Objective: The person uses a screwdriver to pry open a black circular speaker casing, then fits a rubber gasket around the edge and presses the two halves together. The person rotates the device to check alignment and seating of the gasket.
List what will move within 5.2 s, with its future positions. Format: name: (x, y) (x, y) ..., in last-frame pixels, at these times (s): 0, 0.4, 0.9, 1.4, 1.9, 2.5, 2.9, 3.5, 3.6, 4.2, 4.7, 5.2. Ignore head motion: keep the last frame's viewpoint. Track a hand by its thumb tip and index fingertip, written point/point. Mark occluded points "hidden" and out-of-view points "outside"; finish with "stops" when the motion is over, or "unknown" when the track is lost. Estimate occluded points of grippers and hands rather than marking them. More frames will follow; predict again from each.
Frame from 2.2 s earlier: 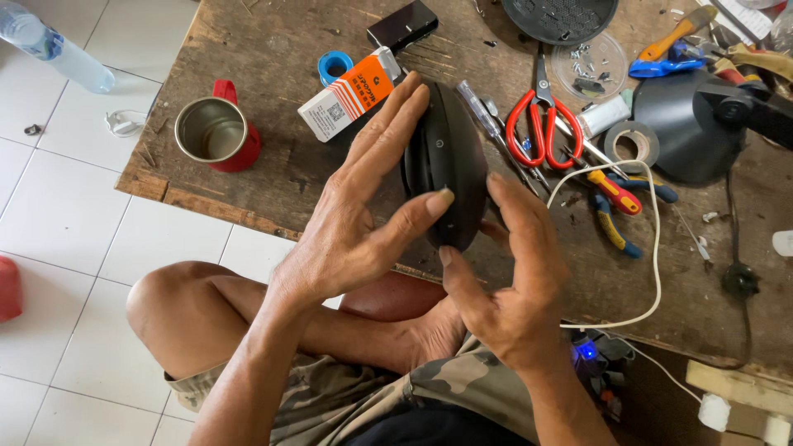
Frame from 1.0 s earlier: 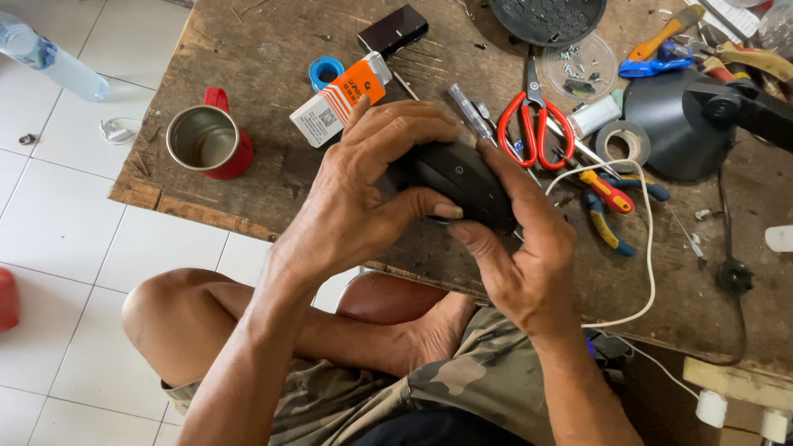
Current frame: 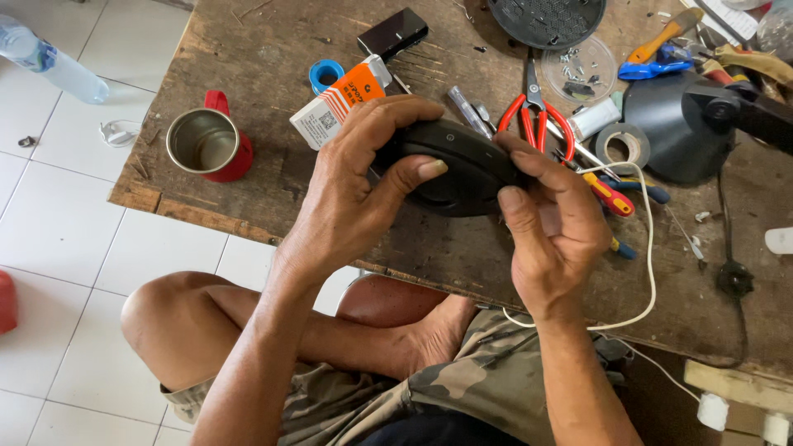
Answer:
black round speaker casing: (454, 167) (455, 160) (468, 159) (453, 158) (436, 168) (454, 202) (429, 204) (420, 204) (420, 204) (421, 203) stops
left hand: (440, 156)/(439, 109) (470, 161)/(457, 103) (480, 161)/(472, 103) (458, 159)/(444, 106) (397, 138)/(405, 128) (427, 180)/(439, 151) (411, 169)/(423, 153) (358, 180)/(386, 154) (355, 183)/(384, 154) (367, 168)/(381, 150) (406, 206)/(415, 155) (385, 183)/(395, 152)
right hand: (510, 190)/(520, 152) (525, 167)/(524, 148) (517, 166)/(522, 141) (487, 190)/(511, 133) (448, 214)/(478, 132) (443, 229)/(467, 139) (401, 241)/(431, 150) (403, 238)/(431, 149) (404, 237)/(431, 150) (404, 233)/(432, 150) (419, 241)/(449, 159) (413, 253)/(506, 166)

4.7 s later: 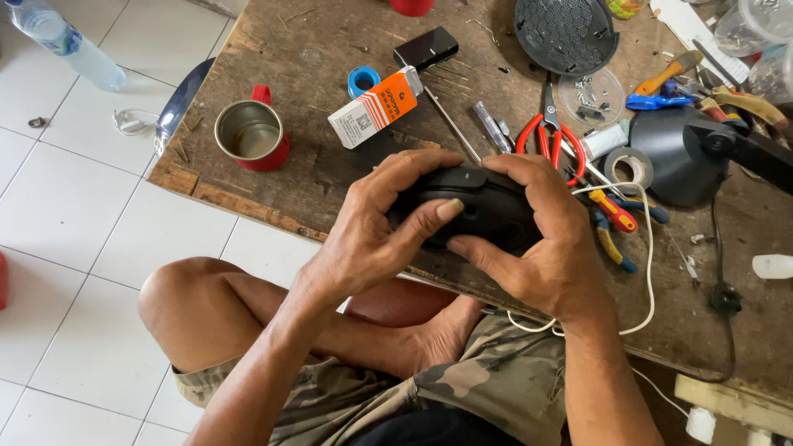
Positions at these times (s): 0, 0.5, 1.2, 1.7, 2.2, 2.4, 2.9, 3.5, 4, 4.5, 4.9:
black round speaker casing: (468, 208) (462, 207) (474, 250) (481, 252) (495, 256) stops
left hand: (454, 203)/(460, 160) (430, 183)/(436, 157) (412, 249)/(419, 226) (419, 255)/(426, 231) (435, 263)/(438, 239) (435, 261)/(439, 236) (438, 259)/(435, 222) (443, 259)/(447, 228) (445, 259)/(452, 223) (446, 251)/(452, 210) (447, 250)/(453, 206)
right hand: (452, 240)/(488, 166) (441, 253)/(538, 176) (456, 307)/(516, 212) (485, 281)/(529, 211) (506, 281)/(540, 212) (509, 279)/(538, 210) (505, 285)/(542, 220) (508, 283)/(544, 225) (511, 282)/(546, 226) stops

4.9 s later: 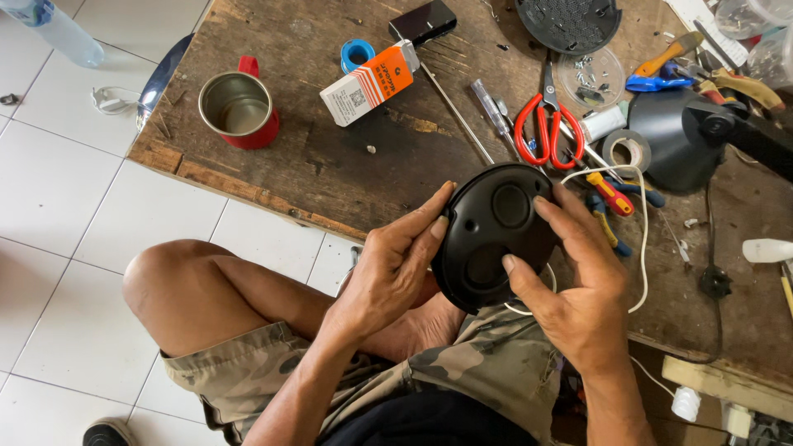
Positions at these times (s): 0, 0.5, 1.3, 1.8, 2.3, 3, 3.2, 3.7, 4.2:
black round speaker casing: (496, 237) (503, 234) (512, 229) (528, 238) (542, 219) (534, 234) (530, 230) (532, 236) (554, 198)
left hand: (442, 227)/(449, 184) (460, 235)/(460, 183) (492, 234)/(478, 182) (522, 268)/(510, 204) (530, 249)/(531, 215) (523, 254)/(543, 243) (512, 259)/(514, 204) (492, 239)/(508, 190) (472, 198)/(472, 176)
right hand: (512, 259)/(540, 203) (508, 271)/(565, 202) (507, 274)/(579, 175) (517, 290)/(555, 189) (504, 275)/(572, 191) (496, 274)/(531, 196) (501, 279)/(542, 194) (507, 281)/(546, 196) (553, 238)/(588, 169)

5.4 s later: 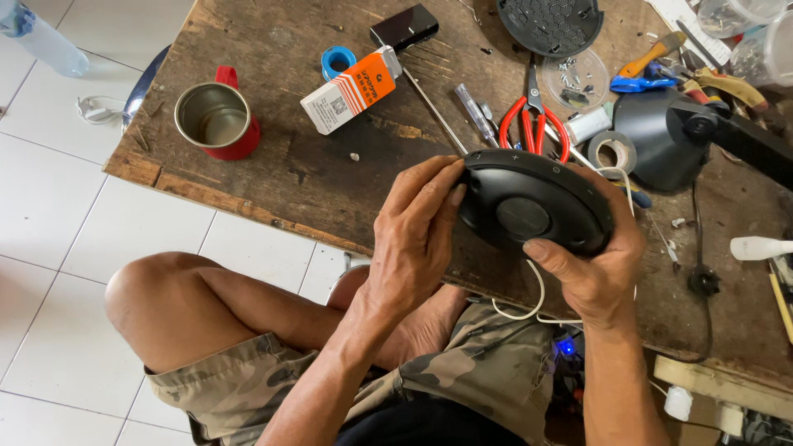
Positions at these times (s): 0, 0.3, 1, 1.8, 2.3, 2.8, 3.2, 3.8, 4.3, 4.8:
black round speaker casing: (535, 204) (535, 204) (536, 205) (532, 211) (523, 219) (523, 220) (519, 220) (504, 206) (508, 198) (506, 199)
left hand: (457, 191)/(465, 163) (462, 187)/(465, 163) (462, 187)/(466, 165) (470, 170)/(465, 178) (475, 181)/(464, 188) (490, 181)/(467, 198) (494, 187)/(462, 205) (495, 161)/(458, 177) (510, 158)/(468, 167) (484, 158)/(469, 166)
right hand: (533, 244)/(575, 173) (530, 246)/(572, 175) (531, 246)/(573, 176) (529, 256)/(569, 179) (504, 239)/(528, 178) (498, 250)/(526, 178) (494, 255)/(521, 190) (489, 241)/(525, 168) (498, 218)/(531, 157) (499, 218)/(522, 164)

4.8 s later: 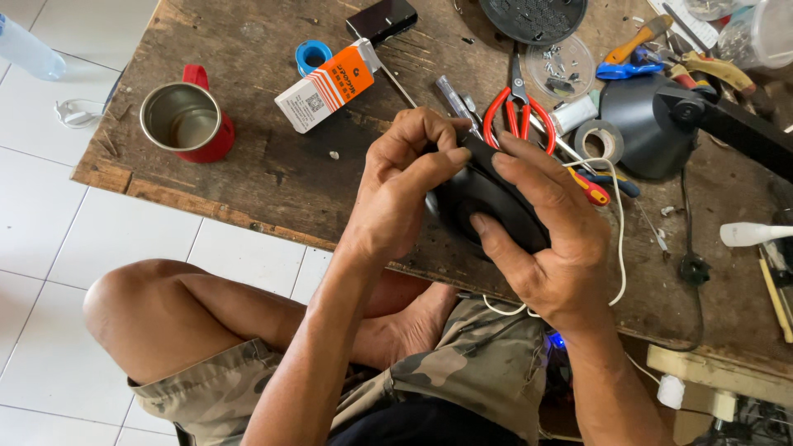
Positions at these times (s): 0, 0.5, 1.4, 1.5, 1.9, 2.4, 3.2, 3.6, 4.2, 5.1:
black round speaker casing: (486, 198) (477, 200) (480, 208) (481, 208) (483, 209) (482, 204) (487, 203) (491, 204) (495, 215) (486, 214)
left hand: (461, 156)/(446, 165) (449, 172)/(448, 173) (443, 184)/(450, 169) (445, 182)/(450, 169) (447, 181)/(459, 153) (451, 174)/(463, 158) (469, 159)/(484, 138) (464, 153)/(481, 138) (492, 172)/(508, 159) (471, 186)/(488, 144)
right hand: (479, 217)/(500, 162) (471, 211)/(484, 157) (475, 216)/(493, 169) (477, 217)/(495, 168) (476, 219)/(496, 173) (475, 206)/(484, 159) (470, 216)/(500, 149) (473, 219)/(523, 149) (496, 224)/(530, 161) (481, 248)/(530, 213)

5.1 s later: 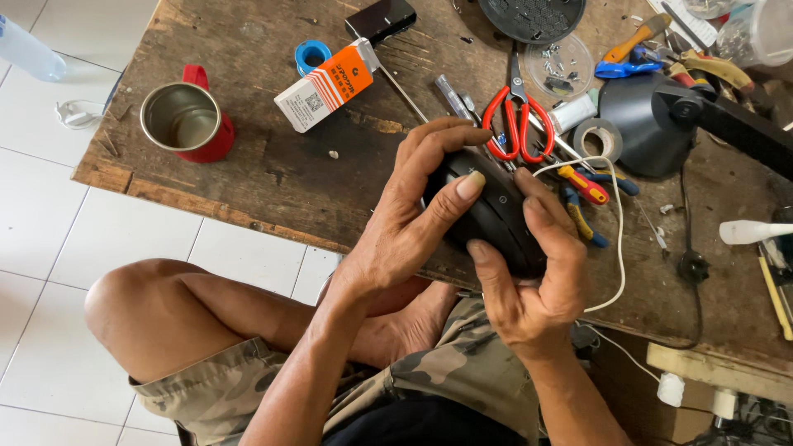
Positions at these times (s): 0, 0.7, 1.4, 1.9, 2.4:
black round speaker casing: (486, 212) (481, 212) (485, 223) (501, 218) (509, 214)
left hand: (471, 183)/(488, 142) (452, 171)/(469, 141) (471, 190)/(480, 121) (504, 265)/(492, 150) (525, 267)/(503, 146)
right hand: (481, 246)/(530, 211) (488, 260)/(538, 245) (467, 294)/(509, 269) (531, 264)/(541, 210) (534, 253)/(551, 202)

